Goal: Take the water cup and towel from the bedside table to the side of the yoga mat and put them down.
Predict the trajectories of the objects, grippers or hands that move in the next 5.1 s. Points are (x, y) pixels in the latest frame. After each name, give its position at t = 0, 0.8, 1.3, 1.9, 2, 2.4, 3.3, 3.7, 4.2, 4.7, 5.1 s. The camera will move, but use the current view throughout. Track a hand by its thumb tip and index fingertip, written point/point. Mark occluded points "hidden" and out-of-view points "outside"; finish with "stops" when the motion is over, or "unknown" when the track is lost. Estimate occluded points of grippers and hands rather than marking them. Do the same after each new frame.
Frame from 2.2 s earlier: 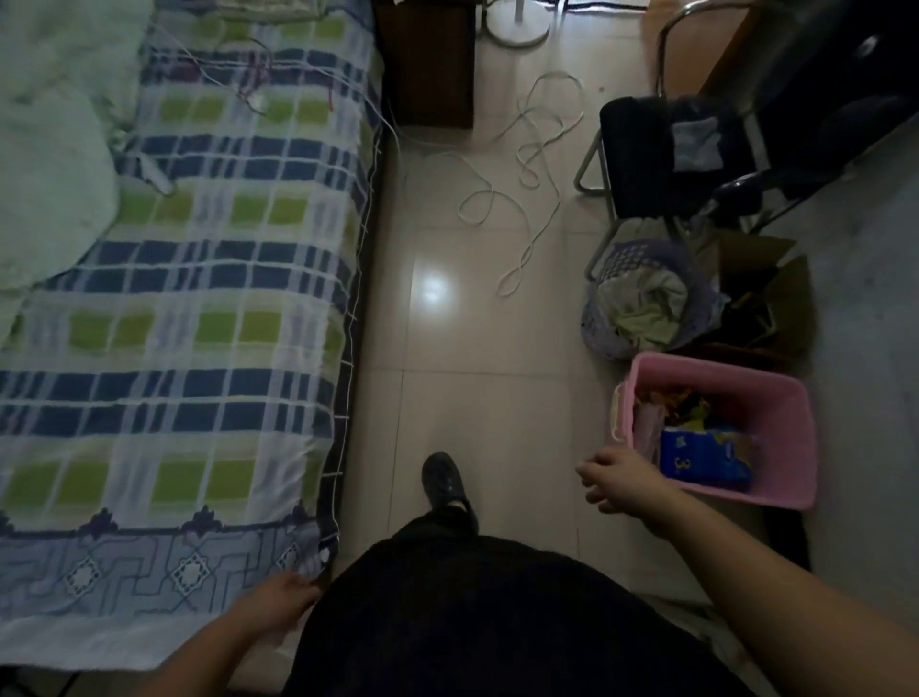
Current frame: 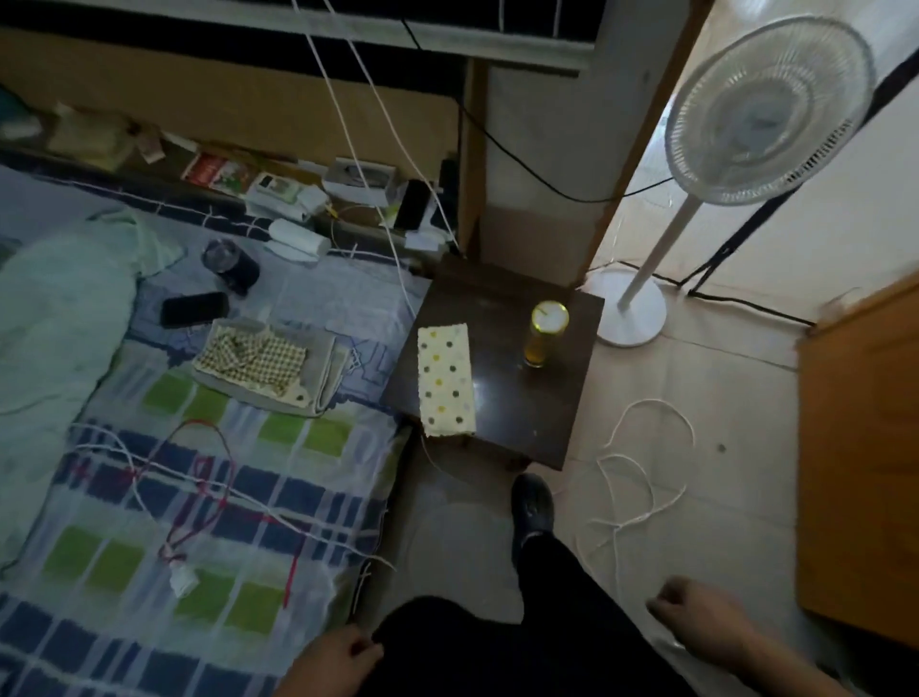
clear water cup with gold-rimmed lid: (543, 335) (542, 324) (541, 317) (513, 333) (510, 356) (503, 428) outside outside outside hidden hidden
cream polka-dot towel: (445, 379) (449, 365) (449, 367) (402, 447) (380, 482) outside outside outside outside hidden hidden
left hand: (383, 631)/(381, 643) (446, 362)/(405, 372) (439, 371)/(429, 377) (392, 441)/(390, 446) (368, 479)/(371, 483) outside outside outside outside unknown
right hand: (645, 603)/(663, 620) (518, 349)/(547, 339) (519, 339)/(541, 334) (505, 363)/(530, 334) (505, 386)/(527, 354) (517, 454)/(514, 415) outside outside outside unknown

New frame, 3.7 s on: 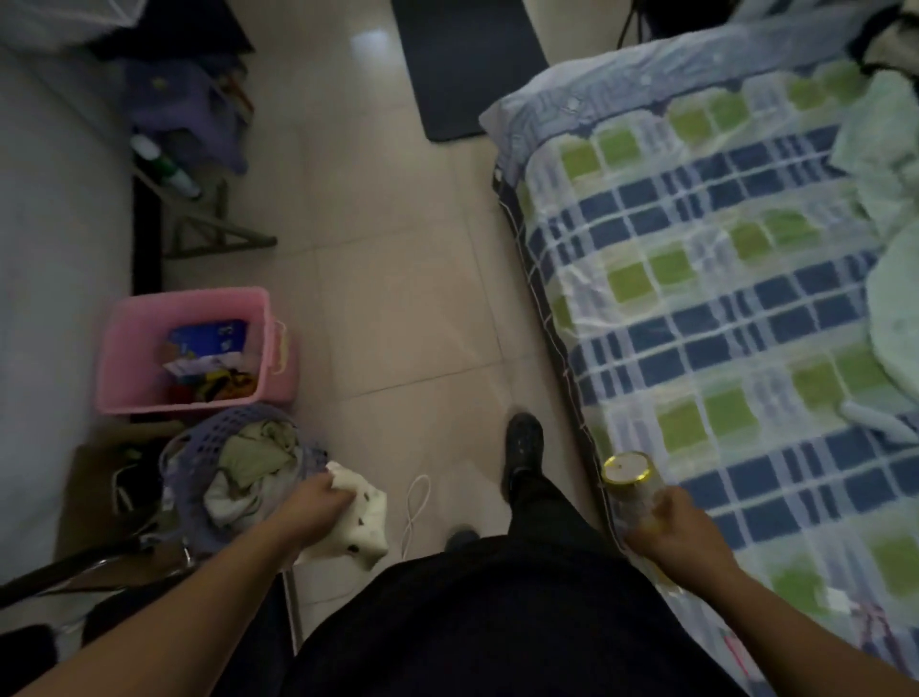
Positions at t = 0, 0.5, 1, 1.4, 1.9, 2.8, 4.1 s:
clear water cup with gold-rimmed lid: (639, 510) (577, 243) (458, 76) (450, 30) outside outside (383, 3)
cream polka-dot towel: (355, 517) (338, 339) (220, 146) (240, 24) outside outside (369, 28)
left hand: (348, 490)/(356, 488) (320, 335)/(316, 338) (225, 150)/(230, 163) (233, 41)/(240, 50) outside outside (368, 35)/(371, 42)
right hand: (616, 529)/(647, 515) (566, 277)/(586, 257) (450, 114)/(469, 96) (444, 64)/(466, 56) outside outside (378, 31)/(387, 11)

